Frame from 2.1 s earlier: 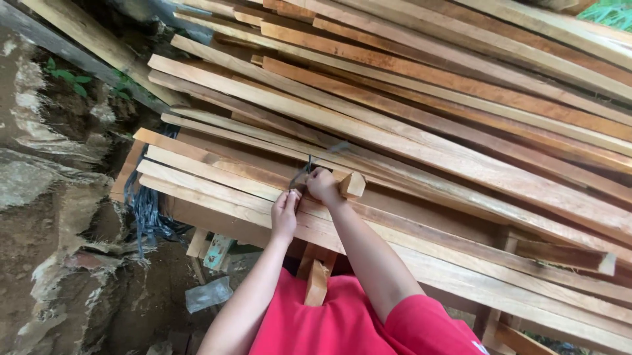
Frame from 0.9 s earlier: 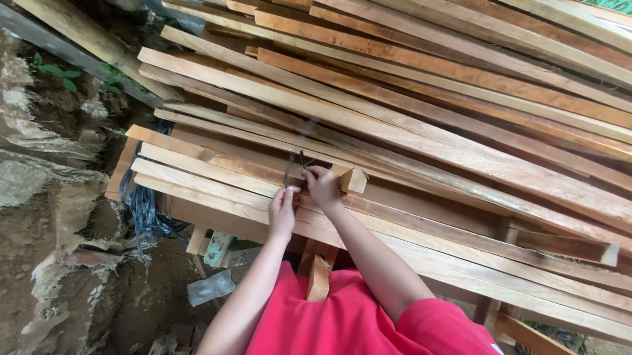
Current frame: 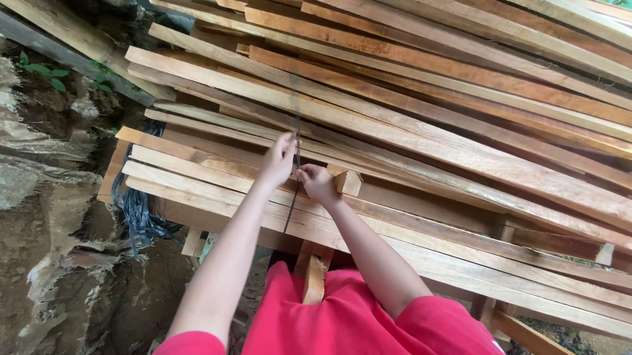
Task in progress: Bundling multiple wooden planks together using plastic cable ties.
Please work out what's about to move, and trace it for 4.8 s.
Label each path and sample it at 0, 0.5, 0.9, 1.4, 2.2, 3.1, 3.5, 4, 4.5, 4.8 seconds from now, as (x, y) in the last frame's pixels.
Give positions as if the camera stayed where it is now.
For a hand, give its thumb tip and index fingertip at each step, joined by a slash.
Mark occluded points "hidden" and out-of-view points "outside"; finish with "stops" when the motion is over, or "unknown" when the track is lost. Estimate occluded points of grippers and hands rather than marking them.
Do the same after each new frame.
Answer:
left hand: (294, 142)/(297, 136) (290, 181)/(289, 182) (294, 177)/(292, 178) (293, 177)/(292, 177) (292, 175)/(292, 175) (297, 157)/(292, 159) (297, 153)/(302, 162) (293, 154)/(299, 166) stops
right hand: (298, 172)/(295, 173) (298, 172)/(297, 172) (299, 172)/(299, 172) (297, 176)/(295, 174) (300, 180)/(301, 177) (305, 196)/(308, 199) (299, 186)/(301, 182) (299, 190)/(302, 192) (301, 194)/(305, 196) (295, 206)/(302, 181)

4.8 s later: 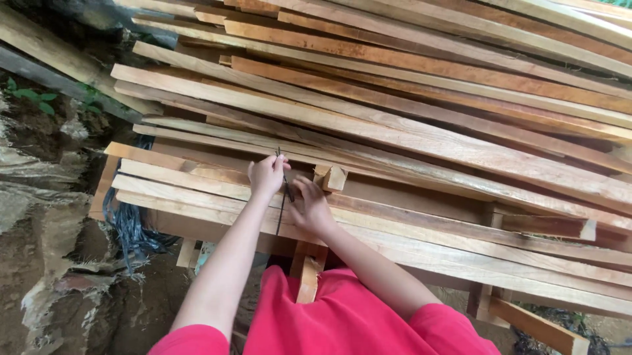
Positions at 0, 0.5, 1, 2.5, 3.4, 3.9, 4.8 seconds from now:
black plastic tie: (284, 183) (272, 198) stops
black plastic tie: hidden hidden hidden (112, 222) (110, 233) (129, 224) (341, 252)
left hand: (284, 156)/(287, 167) (288, 207)/(274, 184) (275, 203)/(269, 186) (109, 215)/(108, 215) (108, 207)/(117, 209) (125, 237)/(134, 235) (325, 216)/(328, 210)
right hand: (289, 207)/(294, 181) (285, 234)/(285, 186) (273, 229)/(275, 191) (109, 209)/(125, 206) (109, 258)/(111, 260) (131, 196)/(131, 200) (353, 210)/(347, 214)

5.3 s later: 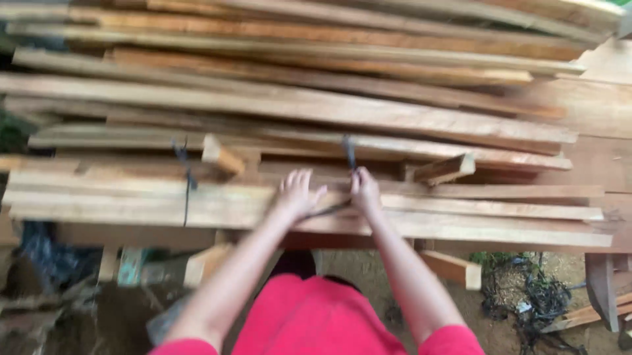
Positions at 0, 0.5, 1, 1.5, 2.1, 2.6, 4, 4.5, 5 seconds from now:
black plastic tie: (346, 202) (348, 201) (358, 197) (302, 222) (329, 203) (345, 191) (355, 160) (362, 166) (362, 182)
left hand: (322, 190)/(310, 170) (328, 189)/(319, 175) (328, 190)/(319, 176) (319, 177)/(318, 176) (335, 179)/(321, 184) (346, 192)/(332, 195) (354, 149)/(358, 154) (361, 154)/(364, 159) (362, 156)/(371, 158)
right hand: (354, 175)/(352, 175) (352, 178)/(352, 175) (368, 177)/(361, 178) (318, 246)/(317, 252) (337, 217)/(333, 222) (350, 219)/(346, 226) (357, 225)/(354, 245) (369, 233)/(376, 243) (360, 182)/(358, 185)

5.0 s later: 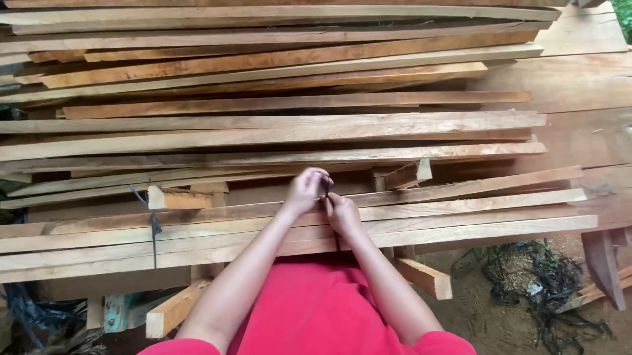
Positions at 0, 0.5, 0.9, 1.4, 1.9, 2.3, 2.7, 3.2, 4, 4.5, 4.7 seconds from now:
left hand: (321, 174)/(330, 175) (321, 207)/(319, 198) (323, 187)/(322, 196) (330, 196)/(327, 203) (319, 190)/(320, 196) (321, 184)/(323, 193) (316, 187)/(323, 193) (310, 196)/(320, 201) (323, 200)/(320, 212) (325, 187)/(329, 195) (325, 187)/(324, 190)
right hand: (326, 200)/(325, 202) (326, 190)/(323, 192) (327, 186)/(326, 185) (319, 155)/(321, 157) (322, 161)/(327, 151) (321, 219)/(325, 212) (327, 218)/(327, 215) (332, 213)/(330, 213) (325, 187)/(321, 186) (327, 211)/(324, 211) (337, 201)/(332, 201)

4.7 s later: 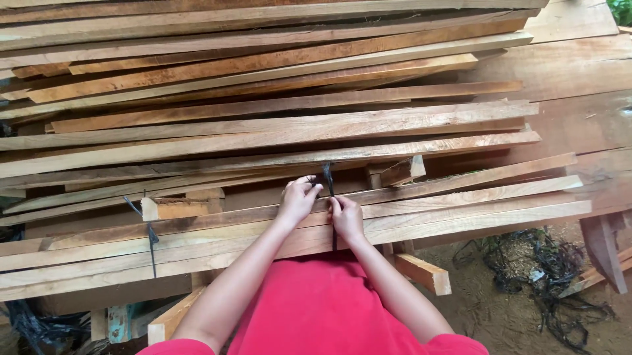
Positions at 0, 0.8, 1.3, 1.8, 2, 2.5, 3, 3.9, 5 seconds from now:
black plastic tie: (331, 200) (328, 193) (325, 196) (318, 191) (320, 190) (320, 195) (322, 198) stops
left hand: (319, 187)/(318, 189) (331, 190)/(333, 180) (326, 189)/(322, 198) (291, 154)/(302, 156) (326, 185)/(324, 190) (321, 186)/(320, 197) (324, 195)/(324, 191) (323, 196)/(322, 193) (324, 191)/(323, 190)
right hand: (332, 201)/(327, 200) (323, 199)/(322, 203) (325, 198)/(320, 199) (320, 197)/(318, 206) (320, 196)/(316, 204) (317, 195)/(313, 208) (326, 189)/(324, 196) (325, 199)/(321, 195) (319, 206)/(324, 208)

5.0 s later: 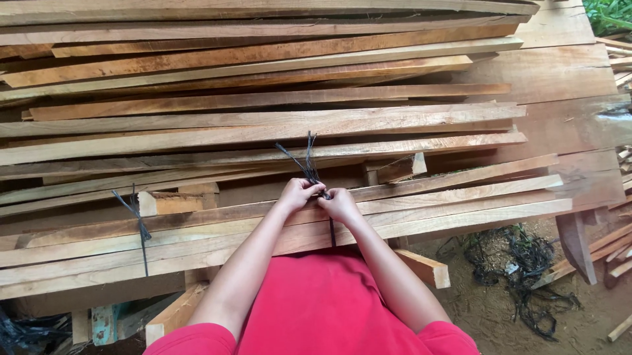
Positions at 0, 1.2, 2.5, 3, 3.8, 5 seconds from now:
left hand: (324, 188)/(323, 187) (328, 180)/(326, 189) (326, 177)/(329, 183) (327, 177)/(329, 187) (332, 180)/(327, 188) (322, 174)/(318, 188)
right hand: (319, 203)/(324, 205) (333, 193)/(328, 197) (328, 202)/(334, 204) (336, 188)/(332, 195) (329, 198)/(329, 201) (328, 221)/(331, 223)

